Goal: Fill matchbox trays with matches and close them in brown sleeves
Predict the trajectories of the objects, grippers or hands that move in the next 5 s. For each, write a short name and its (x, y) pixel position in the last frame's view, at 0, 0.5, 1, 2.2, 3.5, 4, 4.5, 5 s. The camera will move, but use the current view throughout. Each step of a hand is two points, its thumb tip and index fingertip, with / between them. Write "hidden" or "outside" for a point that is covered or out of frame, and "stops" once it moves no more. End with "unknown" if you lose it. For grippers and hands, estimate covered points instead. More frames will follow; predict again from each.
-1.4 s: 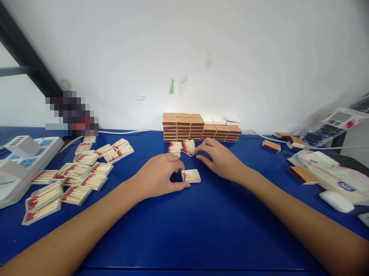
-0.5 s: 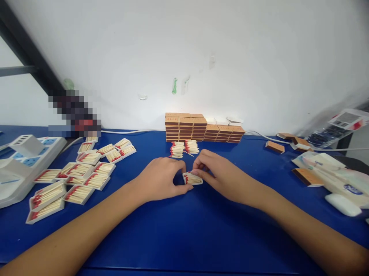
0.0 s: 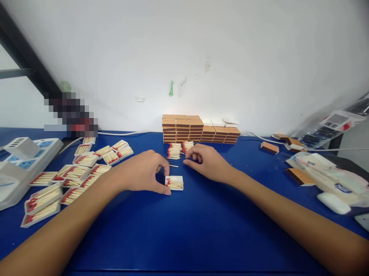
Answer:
white matchbox tray: (174, 183) (171, 172) (176, 175) (182, 175) stops
left hand: (171, 193)/(166, 181) (169, 182)/(163, 173) (174, 185)/(167, 176) (181, 183)/(173, 174) stops
right hand: (185, 160)/(187, 160) (182, 165)/(183, 169) (189, 156)/(191, 156) (188, 173)/(188, 177) (196, 159)/(198, 162) (192, 160)/(195, 161) (188, 166)/(190, 170) (192, 155)/(193, 156)

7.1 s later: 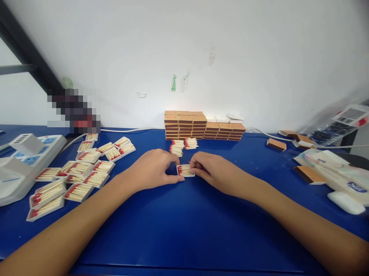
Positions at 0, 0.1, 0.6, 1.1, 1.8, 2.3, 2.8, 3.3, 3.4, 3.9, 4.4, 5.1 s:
brown matchbox sleeve: (224, 126) (224, 126) (224, 126) (224, 126) (224, 126) (224, 126) (224, 126) (228, 126) (228, 125) (230, 122) (212, 144) (191, 160)
brown matchbox sleeve: hidden hidden hidden hidden hidden hidden hidden hidden hidden hidden (212, 150) (215, 143)
left hand: (182, 178)/(177, 170) (182, 178)/(177, 170) (182, 178)/(177, 170) (183, 179)/(178, 170) (183, 178)/(177, 170) (183, 178)/(176, 172) (185, 178)/(179, 171) (187, 182)/(181, 175) (187, 181)/(181, 174) (187, 180)/(179, 172) (185, 181)/(179, 173) (189, 187)/(182, 172)
right hand: (193, 169)/(194, 171) (192, 169)/(193, 172) (192, 170)/(194, 174) (192, 163)/(194, 167) (195, 162)/(198, 166) (190, 169)/(189, 171) (213, 138)/(213, 139) (225, 127)/(228, 123) (226, 126)/(228, 123) (231, 125)/(229, 124) (213, 144)/(213, 144) (225, 136)/(215, 134)

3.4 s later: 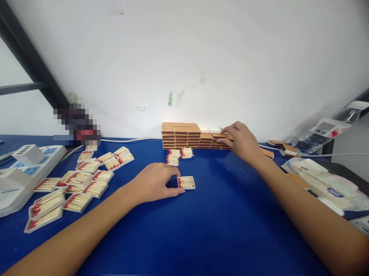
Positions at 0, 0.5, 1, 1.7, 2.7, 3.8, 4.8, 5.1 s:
white matchbox tray: (186, 182) (186, 181) (185, 182) (184, 184) (202, 164) (204, 162) (199, 164) (199, 160)
brown matchbox sleeve: (221, 136) (222, 134) (206, 154) (187, 169) (187, 169) (187, 165) (186, 166) (186, 160)
left hand: (183, 190)/(178, 183) (184, 189)/(177, 181) (182, 189)/(176, 181) (186, 195)/(179, 181) (194, 183)/(188, 161) (187, 175)/(186, 161) (187, 176)/(186, 160) (186, 169)/(183, 153)
right hand: (219, 137)/(221, 134) (223, 136)/(221, 136) (207, 154)/(207, 154) (218, 147)/(209, 144) (207, 171)/(202, 164) (209, 167)/(204, 159) (202, 168)/(195, 160) (201, 163)/(194, 154)

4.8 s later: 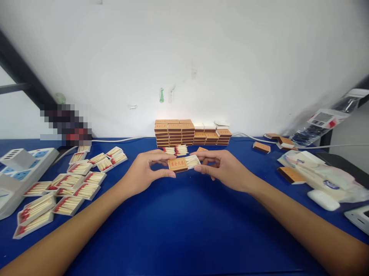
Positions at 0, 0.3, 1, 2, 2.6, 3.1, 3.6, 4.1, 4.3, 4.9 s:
brown matchbox sleeve: (178, 165) (177, 159) (179, 172) (186, 162) (160, 119) stops
white matchbox tray: (222, 124) (222, 124) (222, 124) (222, 124) (222, 124) (222, 121) (206, 135) (179, 177) (178, 177) (184, 185)
small bunch of red-tipped matches: hidden hidden hidden hidden hidden hidden hidden (182, 153) (182, 157) (192, 172)
left hand: (178, 175)/(178, 158) (176, 168)/(174, 152) (184, 195)/(180, 157) (179, 169)/(175, 160) (160, 122)/(154, 125) (157, 122)/(151, 120) (172, 172)/(172, 163) (175, 185)/(174, 177) (175, 185)/(174, 176) (179, 191)/(179, 181)
right hand: (194, 166)/(188, 157) (192, 161)/(186, 152) (189, 169)/(172, 158) (189, 165)/(184, 152) (200, 153)/(198, 158) (224, 124)/(222, 123) (209, 140)/(208, 142) (184, 155)/(183, 153) (184, 158)/(185, 158) (192, 169)/(196, 172)

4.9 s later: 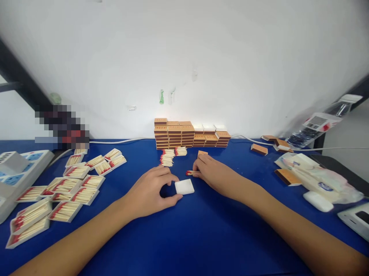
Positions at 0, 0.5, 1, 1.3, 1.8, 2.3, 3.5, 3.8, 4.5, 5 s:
small bunch of red-tipped matches: (192, 173) (195, 174) (188, 184) hidden hidden hidden hidden hidden hidden hidden
right hand: (192, 170)/(195, 173) (197, 173)/(201, 178) (190, 180)/(190, 184) (192, 177)/(192, 178) (195, 179)/(199, 182) (192, 183)/(192, 185) (197, 173)/(198, 176) (195, 177)/(198, 180) (195, 173)/(198, 177) (192, 177)/(193, 179)

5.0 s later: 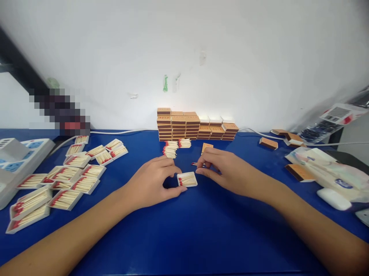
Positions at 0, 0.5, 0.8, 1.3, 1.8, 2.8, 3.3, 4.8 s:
white matchbox tray: (187, 180) (187, 178) (186, 178) (188, 179) (186, 178) (185, 176) (186, 177) (182, 174)
left hand: (185, 187)/(183, 178) (184, 186)/(182, 175) (183, 186)/(181, 176) (185, 187)/(182, 177) (184, 186)/(181, 175) (183, 184)/(179, 175) (183, 184)/(180, 176) (180, 181)/(176, 173)
right hand: (197, 170)/(198, 172) (201, 163)/(204, 165) (203, 164)/(204, 168) (193, 176)/(192, 176) (206, 174)/(213, 179) (192, 173)/(192, 175) (190, 152)/(187, 150) (186, 166)/(189, 171)

